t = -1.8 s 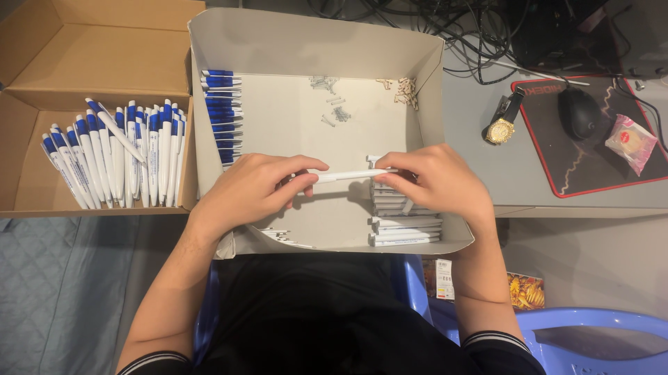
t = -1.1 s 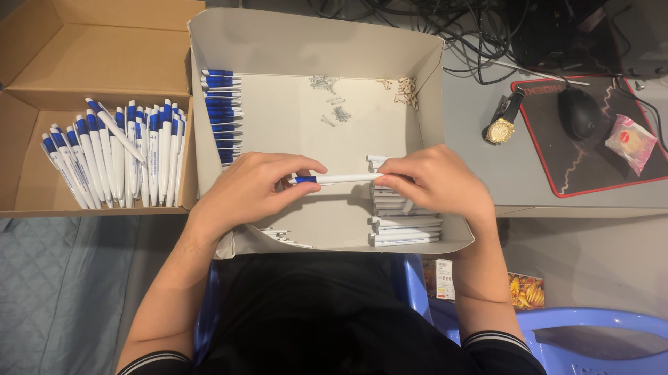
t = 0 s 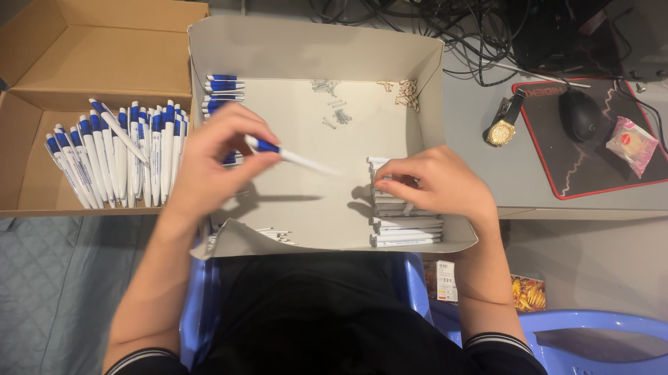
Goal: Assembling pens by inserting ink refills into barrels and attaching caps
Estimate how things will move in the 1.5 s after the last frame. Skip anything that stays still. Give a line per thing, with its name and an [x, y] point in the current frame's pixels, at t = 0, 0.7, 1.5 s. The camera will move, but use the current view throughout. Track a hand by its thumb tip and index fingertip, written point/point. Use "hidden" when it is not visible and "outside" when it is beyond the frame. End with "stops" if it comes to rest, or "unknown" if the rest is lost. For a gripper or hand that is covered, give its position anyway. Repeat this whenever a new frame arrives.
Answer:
assembled white and blue pen: [292, 157] [130, 105] [139, 145]
left hand: [284, 155]/[278, 140] [133, 75]/[132, 60] [142, 108]/[125, 93]

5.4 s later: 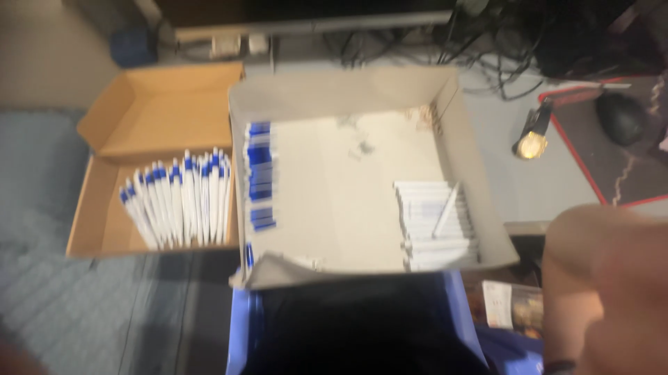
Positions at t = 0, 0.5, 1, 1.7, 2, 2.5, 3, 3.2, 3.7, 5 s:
white pen barrel: [447, 211] [447, 211] [447, 211] [447, 211] [426, 277] [422, 279] [409, 224] [396, 220] [395, 226] [396, 246]
right hand: [498, 182]/[499, 185] [406, 371]/outside [414, 263]/[417, 271] [423, 266]/[421, 270] [435, 272]/[425, 271] [432, 277]/[428, 275] [410, 227]/[403, 223] [403, 223]/[395, 222] [397, 228]/[391, 226] [391, 249]/[390, 250]

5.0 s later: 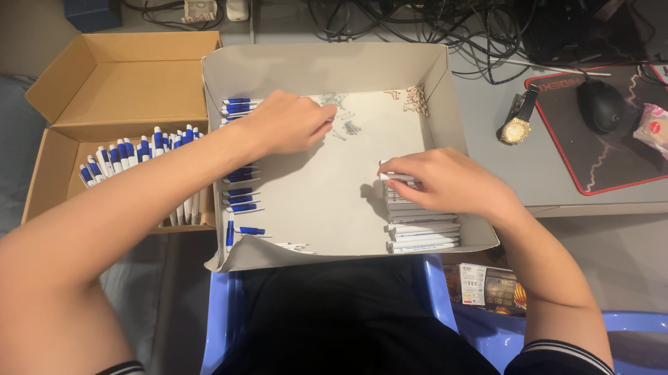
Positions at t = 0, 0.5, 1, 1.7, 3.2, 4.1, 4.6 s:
white pen barrel: [395, 177] [397, 177] [396, 177] [406, 159] [417, 160] [408, 165] [396, 171]
thin ink refill: hidden [342, 132] [342, 130] [352, 122] [382, 155] [379, 157] [382, 166]
left hand: [326, 125]/[321, 124] [332, 127]/[330, 129] [328, 131]/[327, 132] [349, 132]/[349, 122] [361, 150]/[361, 150] [358, 156]/[370, 145] [362, 165]/[363, 161]
right hand: [388, 181]/[388, 182] [390, 183]/[387, 181] [390, 183]/[388, 183] [397, 171]/[389, 158] [408, 166]/[395, 159] [393, 170]/[389, 172] [391, 176]/[396, 182]

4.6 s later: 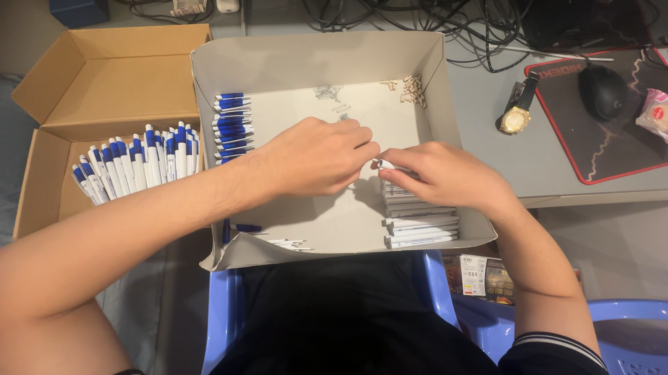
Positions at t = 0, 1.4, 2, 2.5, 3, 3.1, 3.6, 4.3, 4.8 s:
white pen barrel: [390, 167] [388, 169] [388, 170] [356, 152] [347, 156] [344, 159] [335, 168] [333, 172] [335, 174]
small beige clicker piece: hidden hidden hidden hidden hidden hidden hidden [370, 140] [354, 162]
left hand: [357, 160]/[357, 156] [364, 161]/[365, 165] [367, 159]/[367, 161] [333, 133]/[326, 141] [327, 138]/[316, 145] [325, 140]/[315, 146] [315, 142]/[314, 158] [336, 166]/[342, 167] [337, 175]/[339, 173]
right hand: [387, 171]/[392, 176] [386, 173]/[388, 177] [385, 178]/[383, 176] [391, 141]/[381, 132] [406, 92]/[402, 93] [409, 90]/[408, 95] [415, 89]/[415, 97] [378, 149]/[376, 132] [366, 159]/[364, 162]

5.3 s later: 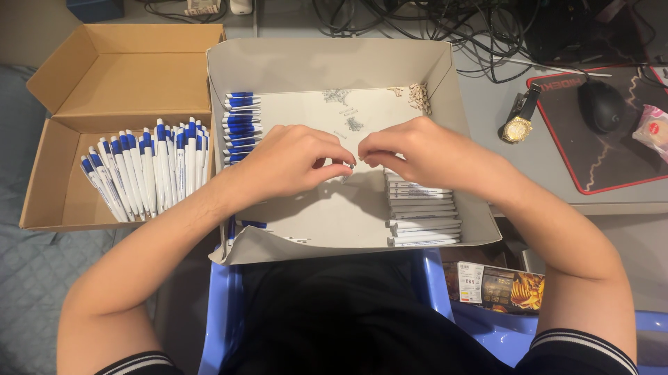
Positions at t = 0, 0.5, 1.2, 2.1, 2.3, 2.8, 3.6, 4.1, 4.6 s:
white pen barrel: [345, 172] [346, 173] [348, 173] [346, 169] [347, 167] [347, 167] [347, 170] [359, 134] [356, 139]
small beige clicker piece: [359, 159] [354, 161] hidden hidden hidden hidden [350, 160] [343, 124] [335, 133]
blue pen cap with white clip: hidden hidden hidden hidden hidden hidden hidden [298, 110] [316, 129]
left hand: [346, 170]/[351, 168] [348, 166]/[353, 168] [344, 162]/[352, 167] [327, 158]/[330, 153] [278, 116]/[282, 115] [229, 103]/[239, 111] [220, 105]/[226, 116] [298, 116]/[296, 107] [312, 132]/[310, 125]
right hand: [372, 156]/[359, 158] [367, 158]/[362, 161] [371, 155]/[362, 163] [360, 161]/[352, 161] [357, 163]/[345, 155] [357, 160]/[345, 153] [353, 171]/[340, 168] [360, 142]/[361, 144] [359, 143]/[349, 141]

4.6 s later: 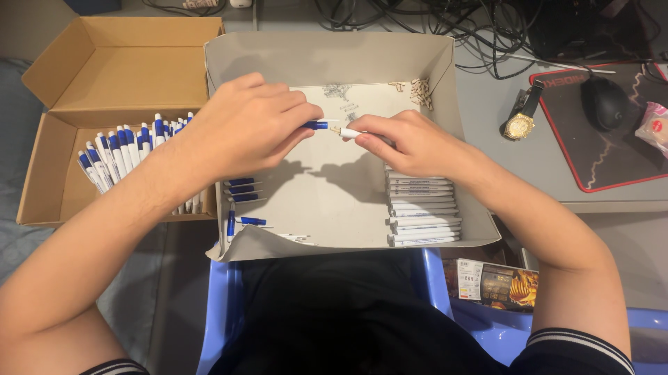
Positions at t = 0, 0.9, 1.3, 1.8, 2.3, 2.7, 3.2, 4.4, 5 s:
white pen barrel: [357, 135] [357, 136] [359, 138] [361, 143] [364, 150] [363, 159] [371, 165] [369, 172] [374, 186]
blue pen cap with white clip: [316, 125] [321, 132] [329, 136] [339, 143] hidden hidden hidden hidden [323, 189]
left hand: [312, 128]/[310, 121] [315, 136]/[316, 126] [324, 140]/[320, 132] [336, 149]/[324, 151] [345, 158]/[356, 152] [348, 165]/[358, 170] [361, 176]/[362, 165] [327, 175]/[322, 178] [305, 197]/[344, 168]
right hand: [360, 140]/[350, 137] [360, 140]/[349, 139] [360, 143]/[350, 140] [368, 133]/[360, 139] [378, 133]/[365, 137] [384, 150]/[359, 142] [389, 150]/[367, 143] [403, 173]/[395, 172] [398, 189]/[413, 194]

